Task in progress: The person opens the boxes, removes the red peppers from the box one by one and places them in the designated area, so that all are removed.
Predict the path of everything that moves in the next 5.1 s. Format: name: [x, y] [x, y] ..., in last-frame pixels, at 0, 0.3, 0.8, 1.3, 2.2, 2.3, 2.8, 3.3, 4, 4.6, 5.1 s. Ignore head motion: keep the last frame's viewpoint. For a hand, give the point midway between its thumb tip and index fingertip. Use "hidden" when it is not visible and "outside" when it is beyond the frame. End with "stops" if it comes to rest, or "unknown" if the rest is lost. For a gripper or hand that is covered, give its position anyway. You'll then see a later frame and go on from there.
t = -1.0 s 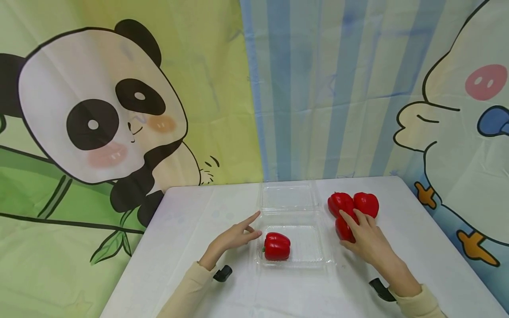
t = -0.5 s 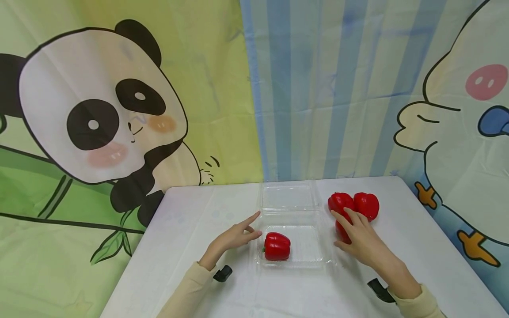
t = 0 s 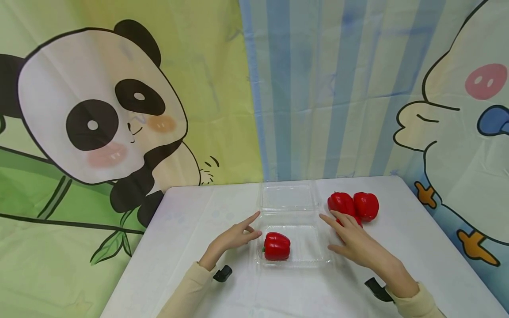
right hand: [325, 235] [322, 237] [314, 239] [307, 239] [289, 247] [288, 248] [280, 251] [273, 256] stops

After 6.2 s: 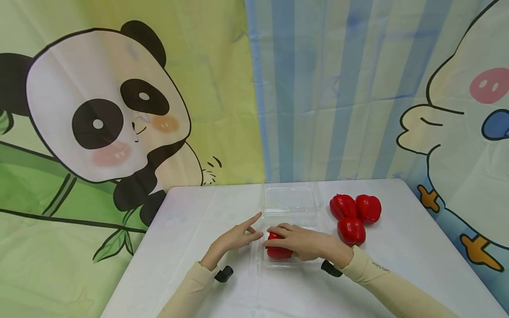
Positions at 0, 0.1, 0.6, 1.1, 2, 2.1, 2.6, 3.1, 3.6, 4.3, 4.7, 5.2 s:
red bell pepper: [280, 245] [280, 245] [282, 243] [284, 242] [289, 239] [290, 239] [295, 237] [298, 235] [303, 233] [311, 231] [315, 231] [321, 231]
right hand: [277, 254] [277, 253] [279, 252] [281, 250] [288, 247] [289, 247] [294, 245] [297, 244] [301, 240] [309, 241] [314, 240] [320, 240]

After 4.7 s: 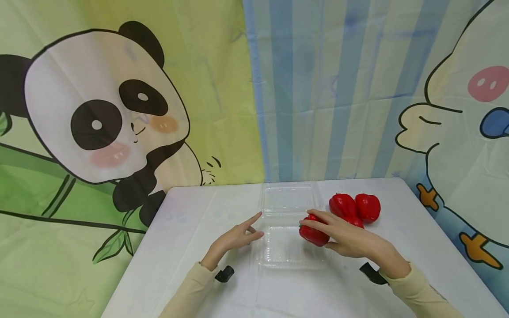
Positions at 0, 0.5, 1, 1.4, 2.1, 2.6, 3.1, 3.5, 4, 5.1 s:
red bell pepper: [314, 231] [320, 230] [324, 230] [331, 229] [338, 230] [343, 230] [347, 230] [350, 230] [355, 230] [368, 231]
right hand: [313, 240] [319, 239] [324, 239] [330, 238] [337, 239] unknown

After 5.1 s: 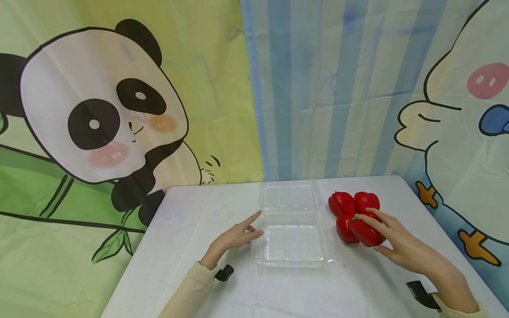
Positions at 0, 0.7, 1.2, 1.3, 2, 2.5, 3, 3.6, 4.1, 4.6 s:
red bell pepper: [367, 230] [378, 231] [382, 232] [382, 232] [381, 232] [379, 232] [377, 231] stops
right hand: [364, 239] [374, 240] [378, 239] [378, 239] [376, 237] [374, 236] [373, 236] [370, 233] stops

